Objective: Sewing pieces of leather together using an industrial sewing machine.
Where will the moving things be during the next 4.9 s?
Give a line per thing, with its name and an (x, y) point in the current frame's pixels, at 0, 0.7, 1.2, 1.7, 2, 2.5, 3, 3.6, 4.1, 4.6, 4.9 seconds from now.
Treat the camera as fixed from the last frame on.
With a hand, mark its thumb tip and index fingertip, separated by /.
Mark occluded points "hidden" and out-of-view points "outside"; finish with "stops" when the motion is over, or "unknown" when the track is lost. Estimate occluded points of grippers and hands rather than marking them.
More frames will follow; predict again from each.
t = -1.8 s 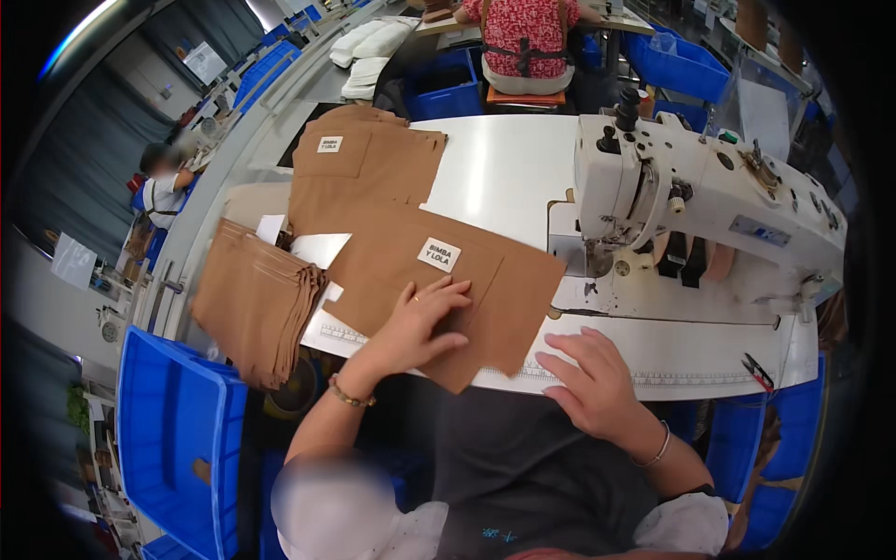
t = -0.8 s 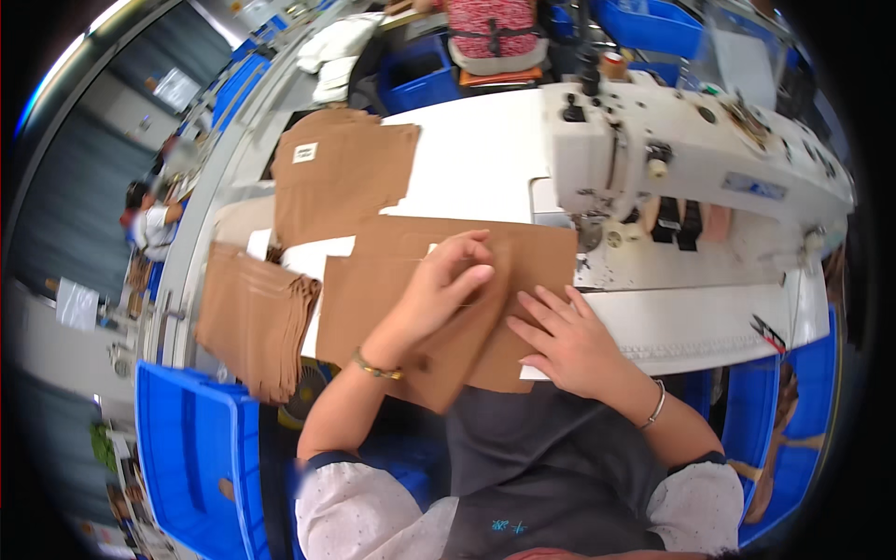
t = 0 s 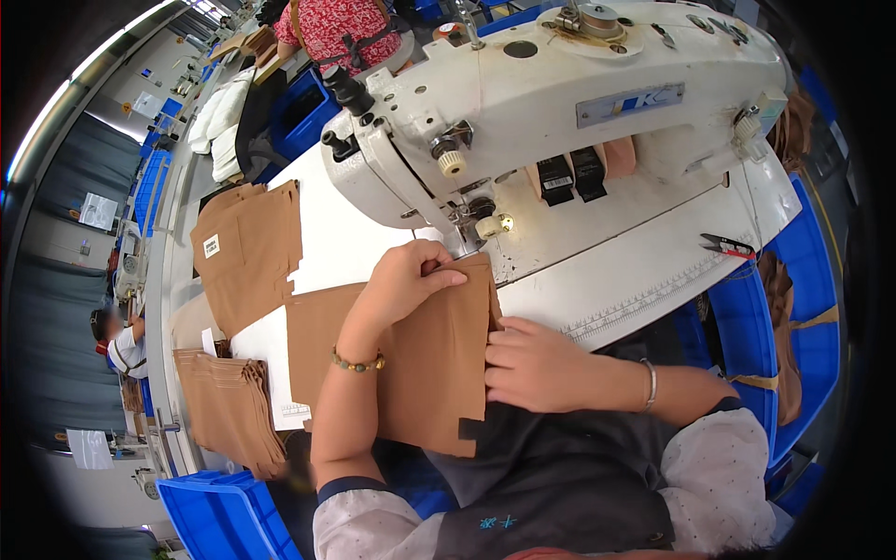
plain brown panel: (409, 353) (390, 341) (392, 338) (389, 342) (384, 345) (382, 344) (387, 340) (384, 341) (384, 340) (383, 339) (377, 342)
left hand: (458, 279)/(440, 271) (452, 281)/(443, 270) (452, 278)/(446, 276) (451, 276)/(449, 279) (444, 282)/(445, 283) (458, 295)/(453, 295) (458, 294)/(453, 287) (462, 292)/(453, 293) (461, 288)/(450, 291) (463, 284)/(456, 286) (449, 278)/(445, 280)
right hand: (492, 394)/(489, 377) (471, 279)/(466, 284) (478, 292)/(478, 291) (471, 292)/(479, 300) (475, 297)/(476, 294) (479, 297)/(478, 292) (475, 295)/(489, 299) (478, 276)/(474, 287) (480, 284)/(469, 286) (478, 288)/(476, 290) (474, 300)/(470, 292)

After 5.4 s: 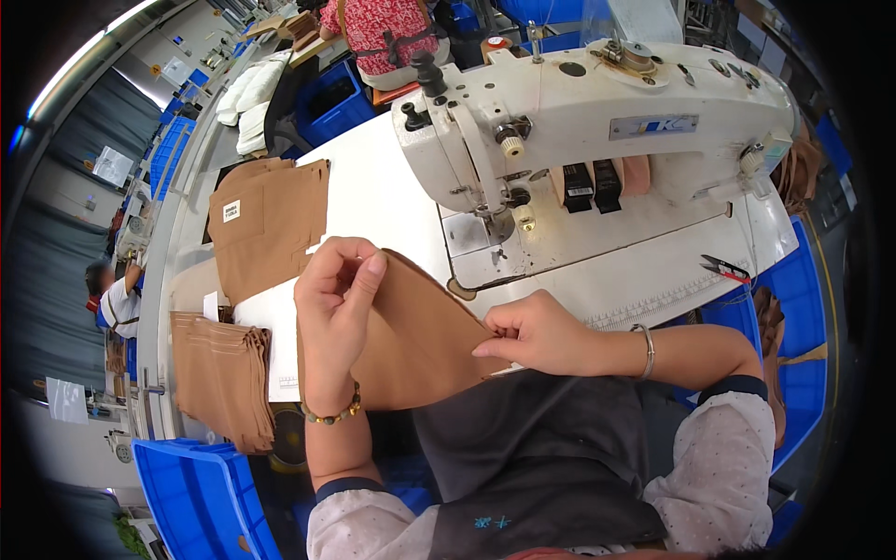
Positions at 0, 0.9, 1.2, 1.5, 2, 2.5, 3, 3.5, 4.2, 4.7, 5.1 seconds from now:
plain brown panel: (399, 340) (397, 340) (414, 326) (411, 321) (414, 317) (415, 314) (418, 314) (420, 317) (414, 312) (410, 301) (413, 301)
left hand: (380, 255)/(377, 259) (435, 246)/(434, 246) (482, 249)/(482, 252) (483, 245)/(483, 245) (478, 243)/(474, 243) (481, 228)/(478, 216) (486, 230)/(475, 220) (462, 246)/(445, 246) (484, 298)/(497, 272) (476, 268)/(486, 250) (475, 272)/(490, 245)
right hand: (485, 353)/(492, 344) (458, 376)/(481, 376) (524, 278)/(521, 267) (513, 277)/(510, 270) (519, 276)/(508, 263) (517, 265)/(499, 247) (517, 264)/(527, 263) (519, 315)/(510, 295) (518, 315)/(511, 302) (507, 284)/(515, 280) (512, 280)/(518, 277)

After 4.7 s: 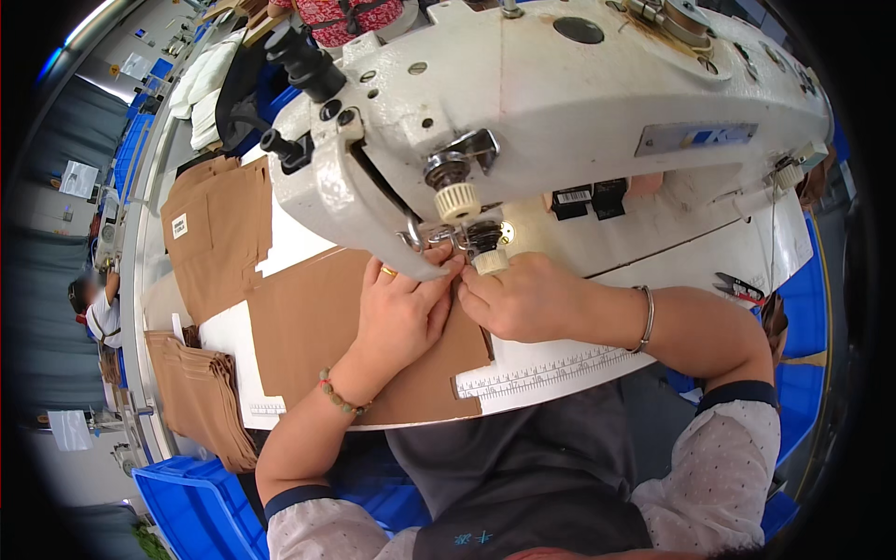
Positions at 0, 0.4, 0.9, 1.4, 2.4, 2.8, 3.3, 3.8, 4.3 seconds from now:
black printed care labels: (571, 202) (571, 202) (570, 199) (469, 326) (460, 285) (451, 274) (449, 276) (448, 299) (412, 298)
left hand: (444, 284)/(454, 263) (443, 287)/(459, 256) (468, 333)/(471, 304) (465, 305)/(478, 299) (444, 286)/(450, 257) (444, 287)/(436, 272) (442, 283)/(436, 273) (458, 285)/(453, 269) (419, 289)/(415, 288)
right hand: (482, 302)/(490, 298) (486, 298)/(494, 296) (592, 211)/(586, 200) (587, 241)/(592, 239) (487, 283)/(486, 264) (497, 279)/(497, 263) (497, 276)/(503, 266) (495, 292)/(498, 284) (507, 362)/(494, 344)

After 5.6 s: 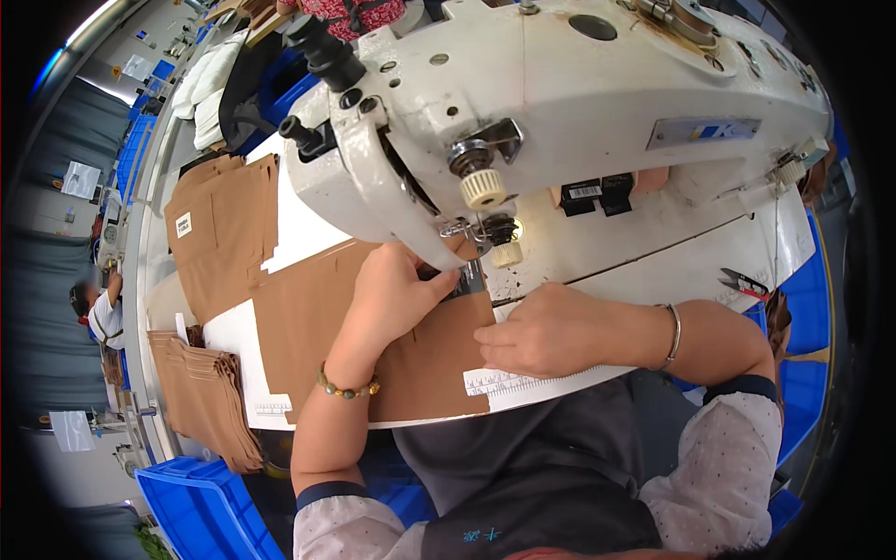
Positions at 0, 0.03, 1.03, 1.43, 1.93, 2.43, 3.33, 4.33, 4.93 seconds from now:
brown panel with pocket and white logo patch: (427, 364) (427, 364) (419, 352) (414, 354) (414, 372) (339, 380) (338, 377) (320, 345) (317, 345)
plain brown panel: (343, 301) (343, 301) (342, 291) (349, 285) (369, 288) (367, 299) (367, 299) (343, 273) (364, 271)
left hand: (448, 275)/(437, 275) (448, 274)/(437, 274) (418, 277)/(384, 257) (335, 274)/(338, 262) (366, 306)/(376, 285) (434, 336)/(456, 284) (448, 331)/(469, 290) (450, 280)/(462, 252) (455, 319)/(465, 299)
right hand: (507, 357)/(517, 353) (508, 357)/(517, 353) (505, 298)/(500, 293) (503, 301)/(501, 295) (501, 301)/(501, 295) (504, 303)/(497, 295) (508, 282)/(508, 276) (505, 257)/(485, 247) (501, 264)/(480, 253)

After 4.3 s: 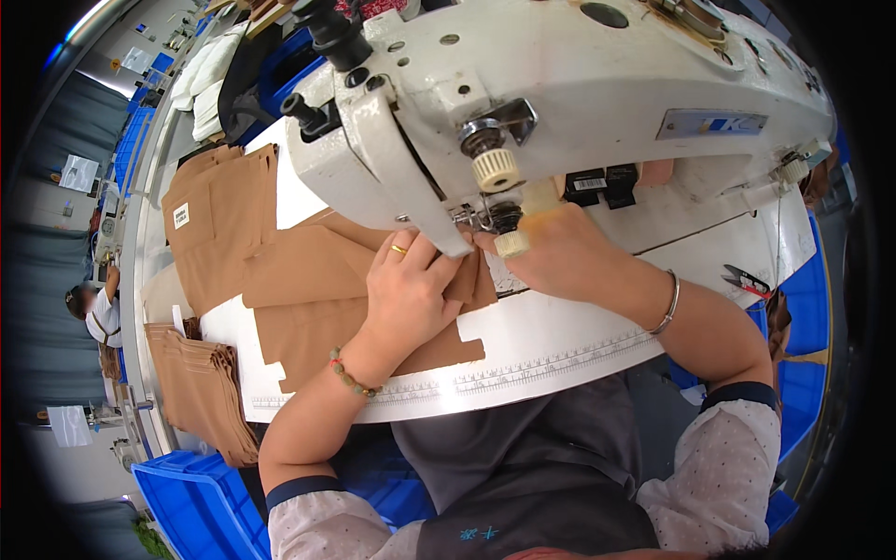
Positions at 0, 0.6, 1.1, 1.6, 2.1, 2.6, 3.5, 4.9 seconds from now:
brown panel with pocket and white logo patch: (319, 336) (316, 337) (316, 336) (304, 314) (300, 305) (298, 304) (418, 351) hidden
plain brown panel: (343, 263) (365, 262) (354, 263) (330, 248) (323, 244) (316, 242) (356, 295) (396, 344)
left hand: (452, 271)/(464, 244) (456, 311)/(467, 291) (461, 323)/(478, 297) (441, 279)/(466, 258) (433, 249)/(447, 234) (433, 248)/(447, 232) (383, 305)/(369, 292) (451, 296)/(469, 262)
right hand: (507, 249)/(488, 239) (503, 256)/(482, 244) (520, 305)/(499, 304) (512, 269)/(513, 266) (507, 257)/(506, 253) (507, 263)/(504, 257) (468, 321)/(476, 303) (499, 315)/(496, 303)

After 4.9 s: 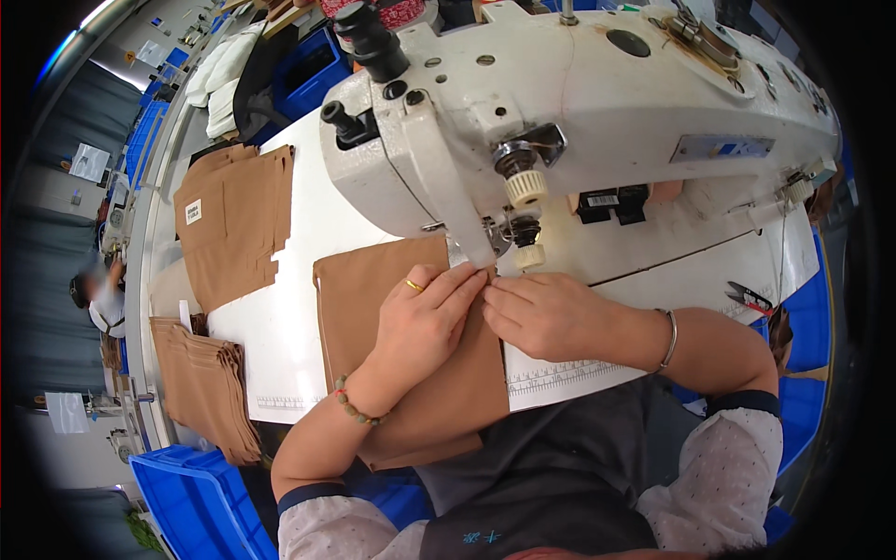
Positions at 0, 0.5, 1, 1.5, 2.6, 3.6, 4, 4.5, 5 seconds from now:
plain brown panel: (406, 350) (413, 344) (414, 346) (416, 343) (428, 358) (425, 359) (423, 360) (412, 346) (405, 328)
left hand: (462, 304)/(480, 272) (467, 289)/(480, 258) (467, 289)/(482, 261) (504, 435)/(500, 412) (500, 468)/(517, 454) (326, 432)/(333, 428) (343, 426)/(350, 435) (335, 390)/(338, 401) (326, 347)/(327, 362)
right hand: (508, 325)/(506, 313) (513, 308)/(511, 300) (513, 309)/(513, 301) (510, 445)/(515, 428) (519, 468)/(518, 472) (530, 476)/(537, 467) (531, 470)/(539, 458) (526, 432)/(540, 424) (528, 392)/(530, 385)

